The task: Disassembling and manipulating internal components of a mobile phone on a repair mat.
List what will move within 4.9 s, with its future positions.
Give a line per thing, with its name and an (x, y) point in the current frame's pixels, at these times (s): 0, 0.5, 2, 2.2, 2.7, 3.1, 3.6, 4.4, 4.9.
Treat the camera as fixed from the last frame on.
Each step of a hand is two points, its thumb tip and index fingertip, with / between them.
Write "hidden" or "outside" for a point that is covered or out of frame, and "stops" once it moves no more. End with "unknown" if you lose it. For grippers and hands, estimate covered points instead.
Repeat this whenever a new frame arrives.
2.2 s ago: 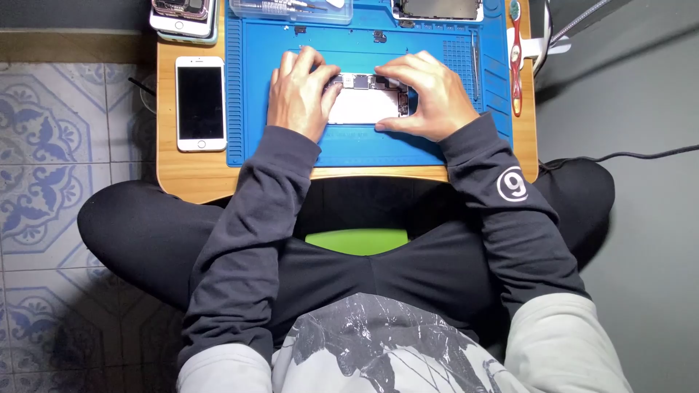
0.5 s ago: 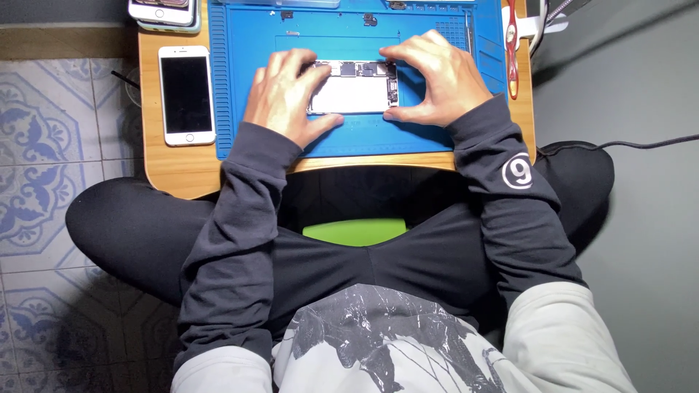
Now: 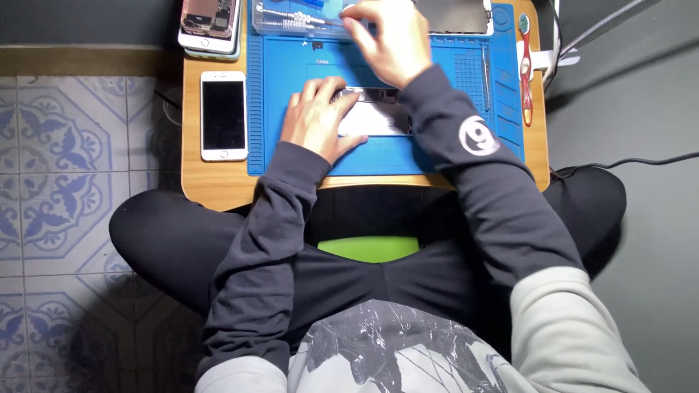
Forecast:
small blue screwdriver: (306, 3) outside (375, 67) (375, 69) (378, 68) stops
left hand: (363, 136)/(355, 96) (364, 137)/(356, 97) (360, 97)/(358, 90) (361, 97)/(357, 93) (361, 95)/(358, 92) (361, 95)/(358, 93) (362, 97)/(360, 96) (372, 85)/(360, 94) (370, 83)/(361, 92)
right hand: (346, 17)/(345, 14) outside (369, 74)/(382, 49) (370, 76)/(382, 51) (367, 76)/(387, 52) (368, 72)/(382, 56) (371, 71)/(376, 57) (380, 67)/(376, 51) (376, 72)/(369, 58)

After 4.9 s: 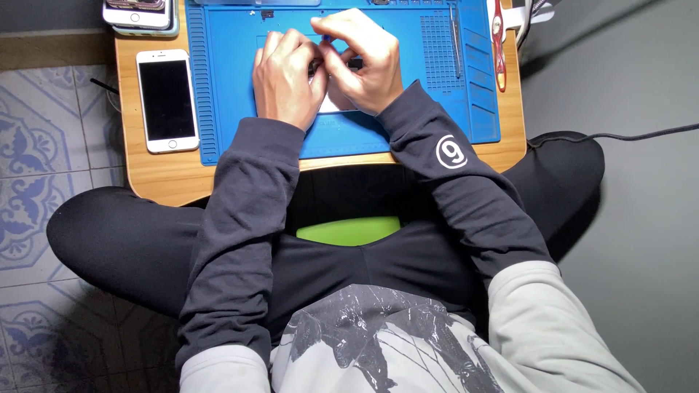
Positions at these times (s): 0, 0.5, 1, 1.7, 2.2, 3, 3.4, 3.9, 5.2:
small blue screwdriver: (327, 42) (325, 41) (328, 43) (335, 36) (334, 27) (331, 34) stops
left hand: (325, 56)/(317, 66) (325, 52)/(321, 61) (325, 57)/(320, 65) (328, 55)/(325, 60) (327, 55)/(321, 63) (326, 69)/(317, 66) stops
right hand: (325, 41)/(314, 24) (326, 39)/(316, 21) (327, 41)/(315, 21) (332, 31)/(328, 12) (326, 32)/(335, 17) (324, 41)/(324, 13) (324, 41)/(324, 15) (324, 42)/(323, 18) (329, 38)/(316, 19)

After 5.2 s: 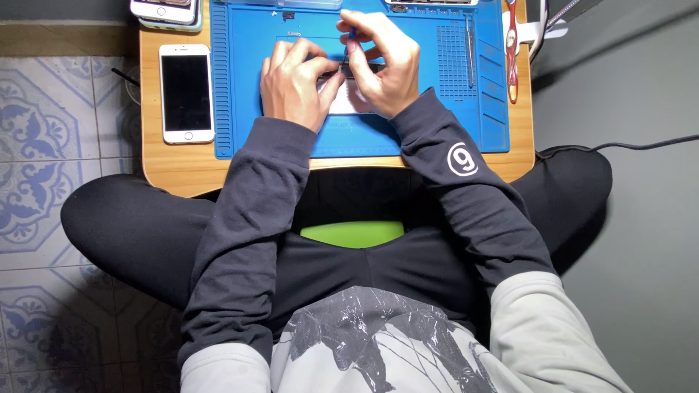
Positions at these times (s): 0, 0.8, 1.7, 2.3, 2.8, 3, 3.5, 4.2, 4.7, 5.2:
small blue screwdriver: (351, 38) (348, 47) (363, 35) (365, 34) outside outside outside outside hidden hidden
metal tweezers: (470, 56) (470, 56) (470, 56) (470, 56) (470, 56) (470, 56) (470, 56) (472, 36) (474, 23) (452, 36)
left hand: (343, 74)/(335, 73) (342, 74)/(335, 75) (346, 76)/(342, 71) (344, 78)/(340, 80) (357, 87)/(344, 92) (353, 85)/(345, 90) (351, 80)/(343, 82) (359, 96)/(348, 95) stops
right hand: (349, 42)/(339, 24) (343, 44)/(337, 30) (359, 35)/(358, 10) (364, 22)/(378, 14) outside outside outside (465, 25)/(472, 23) (471, 40)/(471, 28) (466, 29)/(458, 19)

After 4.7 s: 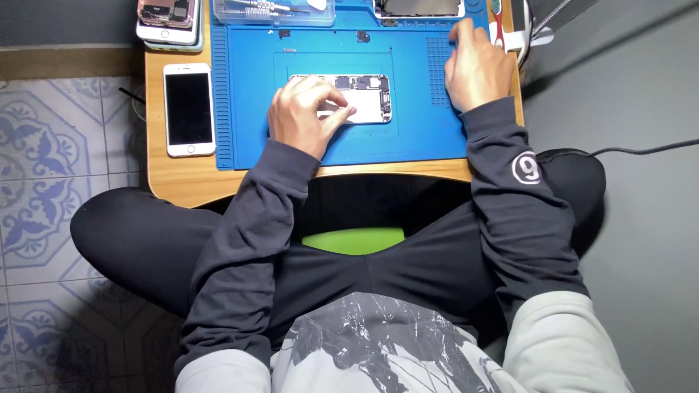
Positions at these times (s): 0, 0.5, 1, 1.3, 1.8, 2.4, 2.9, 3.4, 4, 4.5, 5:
metal tweezers: (460, 33) (433, 47) (436, 54) (424, 61) (411, 74) (404, 75) (427, 66) (440, 73) (434, 80) (446, 74) (466, 48)
left hand: (353, 105)/(339, 106) (356, 105)/(341, 107) (366, 103)/(349, 104) (367, 105)/(354, 104) (367, 106)/(356, 105) (368, 107)/(355, 105) (355, 95)/(343, 110) (364, 101)/(326, 123) (355, 97)/(326, 120) (352, 103)/(334, 89) (342, 92)/(337, 71)
right hand: (459, 48)/(458, 37) (449, 40)/(440, 30) (412, 61)/(406, 56) (399, 73)/(393, 74) (388, 83)/(383, 88) (386, 83)/(381, 89) (406, 68)/(403, 75) (418, 72)/(418, 79) (412, 78)/(413, 81) (425, 69)/(425, 75) (471, 51)/(468, 35)

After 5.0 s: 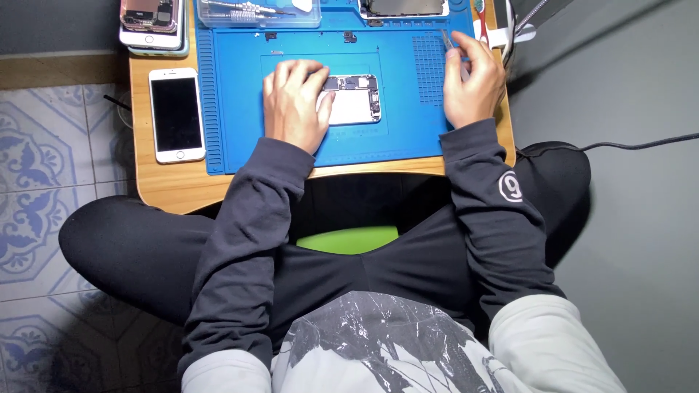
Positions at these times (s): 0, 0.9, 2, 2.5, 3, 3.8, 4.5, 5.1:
small blue screwdriver: hidden hidden hidden hidden hidden outside (345, 54) (341, 61)
metal tweezers: (451, 46) (448, 32) (441, 41) (431, 62) stops
left hand: (331, 93)/(325, 72) (323, 90)/(316, 79) (320, 93)/(314, 83) (326, 108)/(314, 86) (325, 115)/(313, 91) (321, 99)/(321, 94) (319, 96)/(325, 91) (319, 94)/(323, 88)
right hand: (456, 49)/(453, 33) (447, 48)/(448, 30) (441, 57)/(443, 36) (416, 36)/(420, 21) outside outside (337, 54)/(346, 35) (332, 70)/(342, 43)

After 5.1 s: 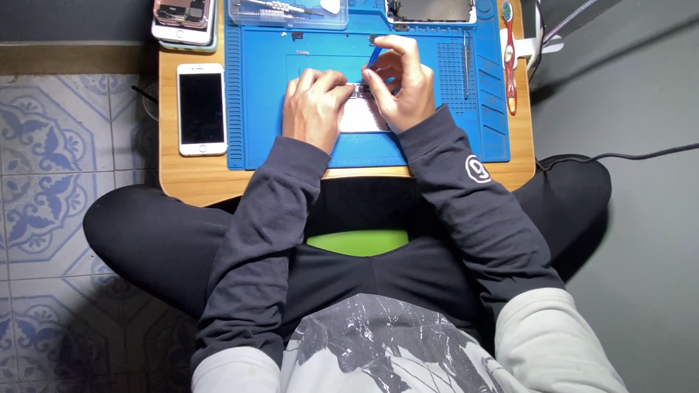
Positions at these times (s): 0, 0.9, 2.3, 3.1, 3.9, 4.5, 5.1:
small blue screwdriver: (371, 61) (365, 66) (367, 69) stops
right hand: (361, 70)/(375, 43) (360, 75)/(370, 49) (362, 67)/(366, 55) (361, 70)/(360, 59) stops

